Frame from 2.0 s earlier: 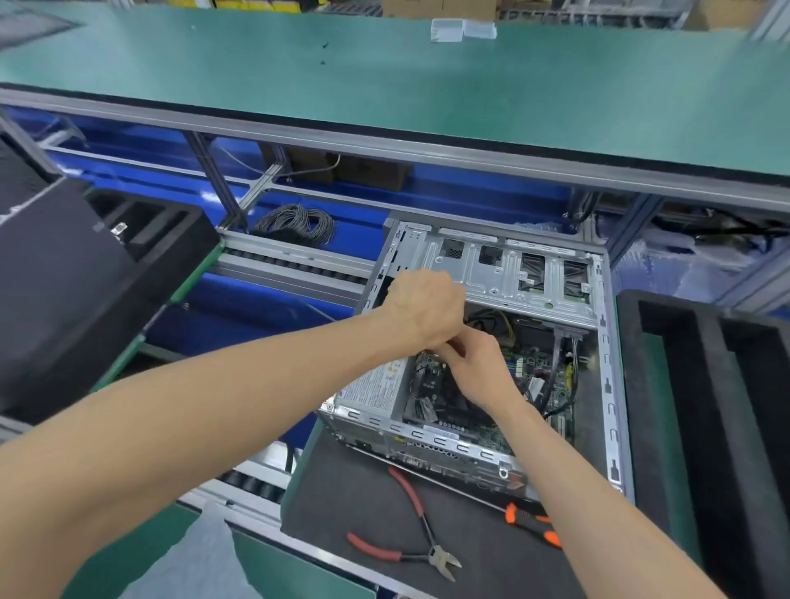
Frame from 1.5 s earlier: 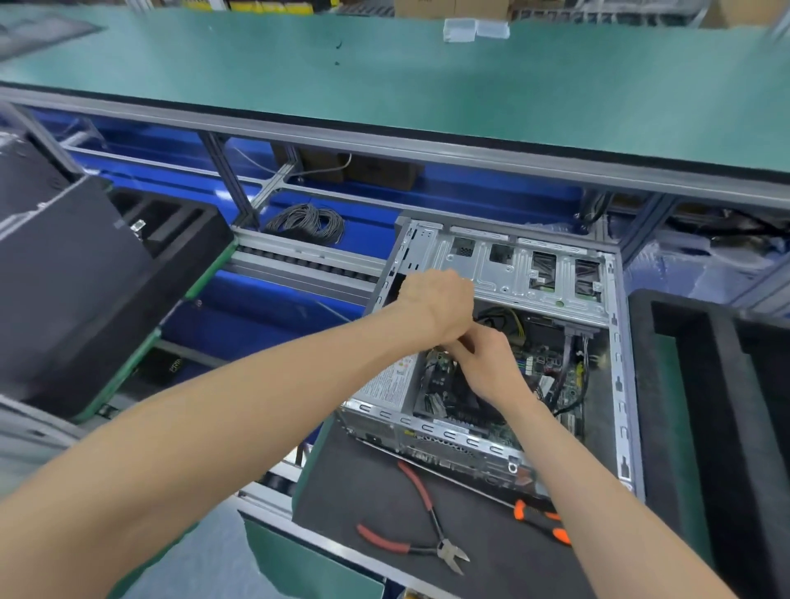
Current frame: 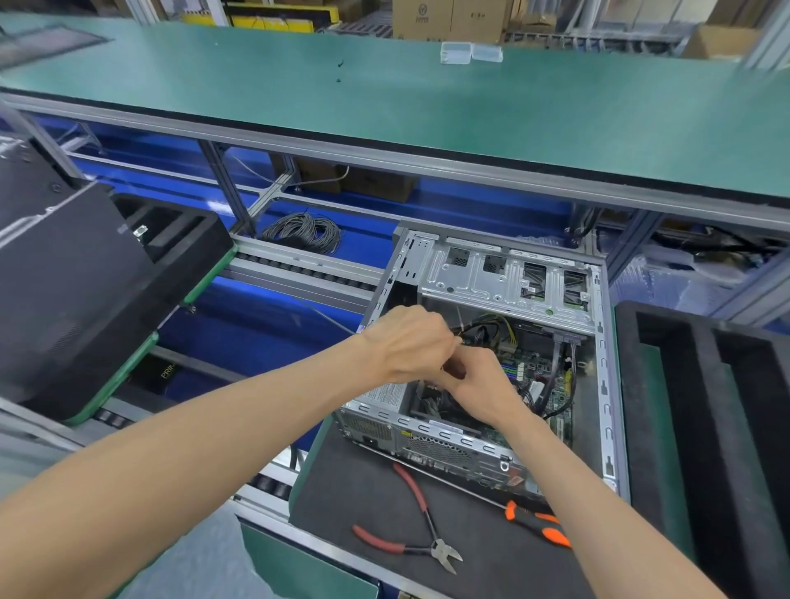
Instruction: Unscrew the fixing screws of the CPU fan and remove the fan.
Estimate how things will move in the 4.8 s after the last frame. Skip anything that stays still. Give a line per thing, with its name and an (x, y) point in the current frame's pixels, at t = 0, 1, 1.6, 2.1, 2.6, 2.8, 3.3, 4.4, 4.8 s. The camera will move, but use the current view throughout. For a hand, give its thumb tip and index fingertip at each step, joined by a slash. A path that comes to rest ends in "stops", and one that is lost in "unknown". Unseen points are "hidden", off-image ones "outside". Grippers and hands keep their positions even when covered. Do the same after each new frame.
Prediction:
yellow and black screwdriver: hidden hidden (467, 333) (465, 305) (458, 323) stops
left hand: (459, 334)/(429, 345) (435, 326)/(429, 332) (482, 324)/(447, 337) (481, 302)/(471, 325) (463, 319)/(440, 315) (455, 321)/(437, 317) stops
right hand: (424, 368)/(434, 381) (419, 367)/(430, 375) (439, 361)/(443, 370) (450, 344)/(447, 352) (452, 417)/(461, 353) (454, 421)/(462, 358) (451, 419)/(464, 363) (469, 407)/(468, 366) (441, 366)/(448, 357)

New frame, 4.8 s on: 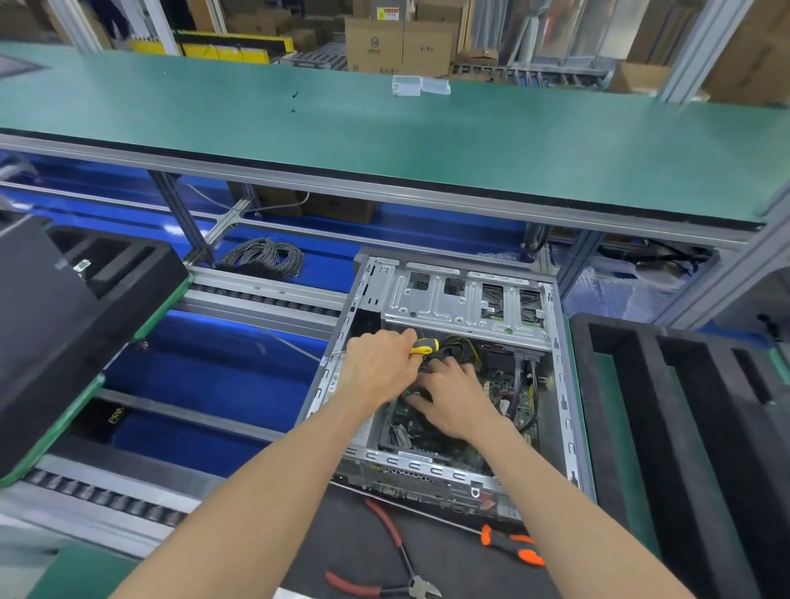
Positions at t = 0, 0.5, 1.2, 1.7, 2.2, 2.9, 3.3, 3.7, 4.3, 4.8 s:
yellow and black screwdriver: (422, 348) (419, 347) (460, 338) (437, 363) (435, 363) (434, 360) (417, 367) (411, 364) hidden hidden
left hand: (417, 345)/(402, 347) (418, 345)/(402, 347) (444, 369)/(441, 322) (421, 408)/(421, 398) (418, 383)/(429, 390) (400, 347)/(415, 381) (397, 346)/(421, 381) (394, 347)/(423, 375) (392, 347)/(417, 378) (393, 346)/(423, 382)
right hand: (408, 392)/(415, 382) (414, 396)/(415, 382) (472, 327)/(470, 323) (445, 345)/(441, 345) (441, 345)/(438, 344) (440, 344)/(436, 342) (410, 336)/(420, 330) (419, 355)/(414, 350) (414, 346)/(436, 349) (417, 350)/(431, 354)

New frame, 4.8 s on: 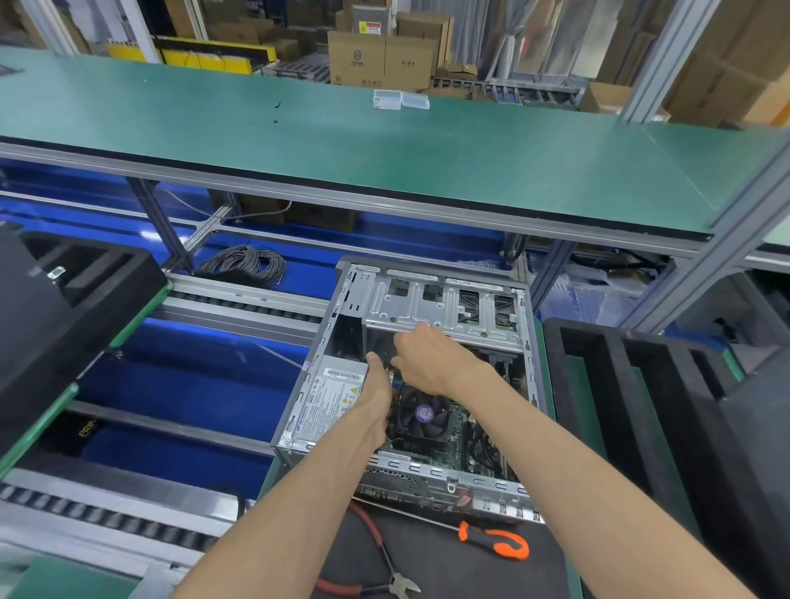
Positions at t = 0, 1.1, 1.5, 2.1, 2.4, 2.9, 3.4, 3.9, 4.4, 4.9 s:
yellow and black screwdriver: hidden (456, 381) (462, 392) (461, 380) (469, 368) (477, 361) (475, 364) stops
black CPU fan with heatsink: (423, 414) (427, 415) (430, 409) (441, 394) (443, 380) (448, 374) (451, 375) (450, 377) stops
left hand: (373, 351)/(403, 385) (417, 455)/(422, 389) (421, 449)/(425, 385) (429, 433)/(441, 377) (430, 422)/(441, 351) (387, 361)/(396, 365) (389, 385)/(397, 364) (375, 387)/(388, 362) (376, 384)/(376, 376) (375, 388)/(366, 385)
right hand: (396, 353)/(409, 358) (468, 392)/(455, 374) (473, 409)/(464, 396) (434, 436)/(443, 376) (436, 418)/(450, 362) (442, 410)/(462, 364) (446, 408)/(463, 359) (447, 411)/(462, 359) stops

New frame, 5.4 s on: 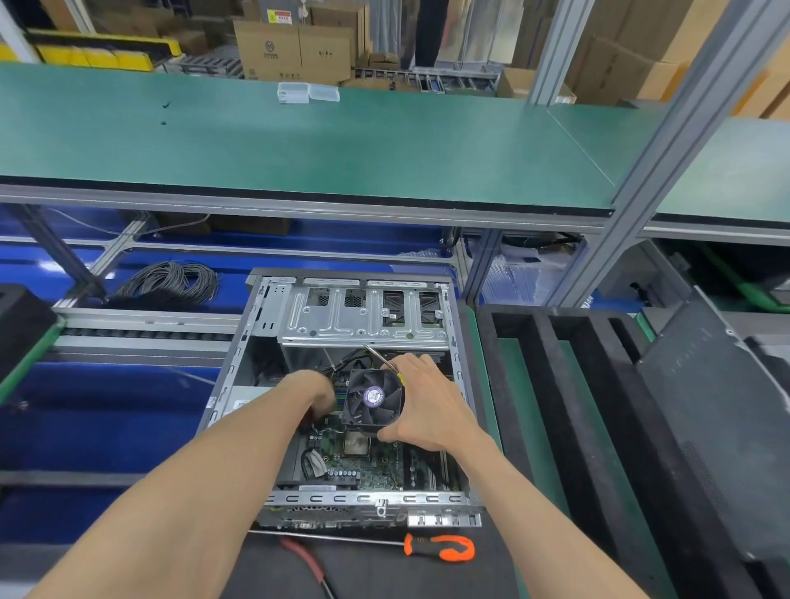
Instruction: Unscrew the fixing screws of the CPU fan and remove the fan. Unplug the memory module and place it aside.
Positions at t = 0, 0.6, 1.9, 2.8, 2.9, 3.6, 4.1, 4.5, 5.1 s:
yellow and black screwdriver: (399, 377) (399, 379) (454, 355) (635, 368) (640, 374) (618, 385) (544, 354) (478, 368) (465, 391)
black CPU fan with heatsink: (373, 398) (373, 400) (409, 362) (560, 372) (563, 382) (552, 405) stops
left hand: (311, 412)/(305, 407) (309, 414)/(295, 413) (374, 319)/(371, 342) (584, 358)/(542, 351) (579, 363)/(547, 355) (554, 373)/(543, 378) (511, 313)/(520, 322) (430, 328)/(437, 334) (408, 415)/(407, 420)
right hand: (376, 432)/(386, 372) (380, 433)/(388, 378) (406, 403)/(424, 334) (593, 383)/(606, 343) (608, 390)/(612, 351) (602, 400)/(593, 363) (528, 368)/(518, 336) (465, 374)/(464, 366) (455, 396)/(455, 391)

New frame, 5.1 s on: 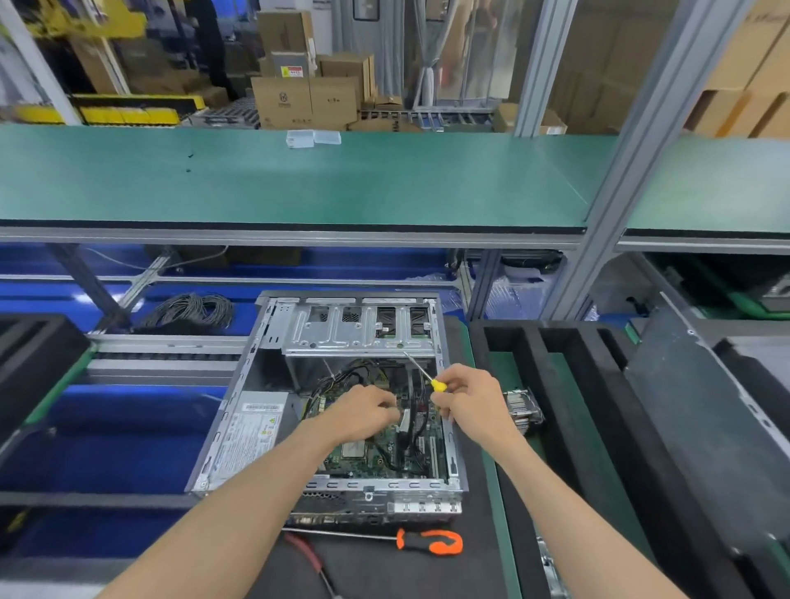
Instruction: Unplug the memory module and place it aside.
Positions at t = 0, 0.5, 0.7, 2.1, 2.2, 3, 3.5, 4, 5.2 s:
yellow and black screwdriver: (438, 385) (465, 386) (484, 419) (464, 509) stops
black SATA cable: (412, 408) (413, 396) (412, 405) (419, 394) (414, 385) (408, 382) (417, 381) (415, 374) (413, 366)
left hand: (396, 414)/(396, 420) (429, 420)/(427, 420) (430, 415)/(428, 429) (412, 373)/(420, 381) (410, 366)/(418, 381) (404, 378)/(414, 383) (430, 365)/(426, 371) (404, 353)/(412, 360) (384, 356)/(396, 379)
right hand: (435, 395)/(435, 389) (458, 392)/(457, 389) (474, 408)/(476, 405) (449, 367)/(442, 367) (426, 372)/(420, 374) (429, 378)/(421, 374) (431, 377)/(423, 374) (431, 379)/(425, 369) (407, 374)/(409, 393)

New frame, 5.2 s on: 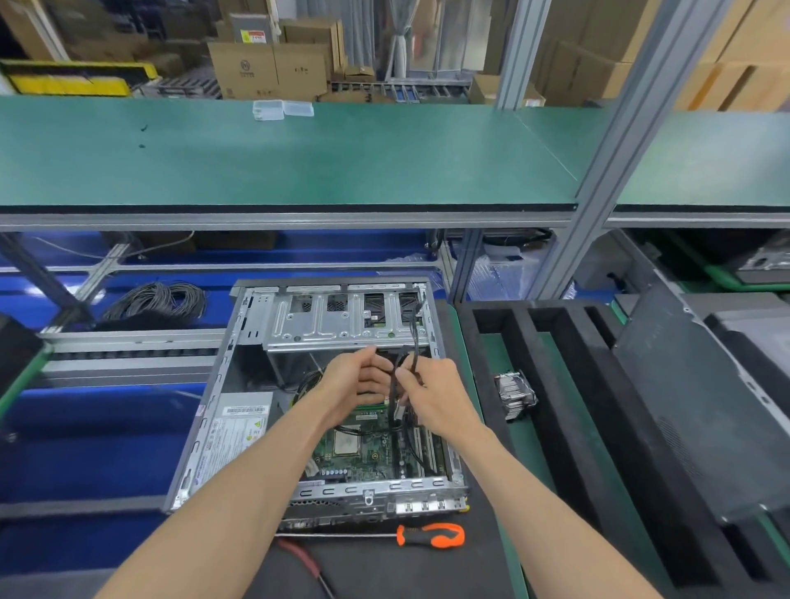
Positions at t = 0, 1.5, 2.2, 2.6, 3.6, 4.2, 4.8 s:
black SATA cable: (409, 358) (440, 349) stops
left hand: (375, 347)/(390, 371) (402, 397)/(410, 389) (405, 382)/(405, 386) (405, 382)/(406, 386) (327, 371)/(335, 370) (335, 374)/(340, 378) (371, 378)/(361, 382)
right hand: (403, 366)/(406, 387) (440, 356)/(445, 322) (439, 358)/(440, 326) stops

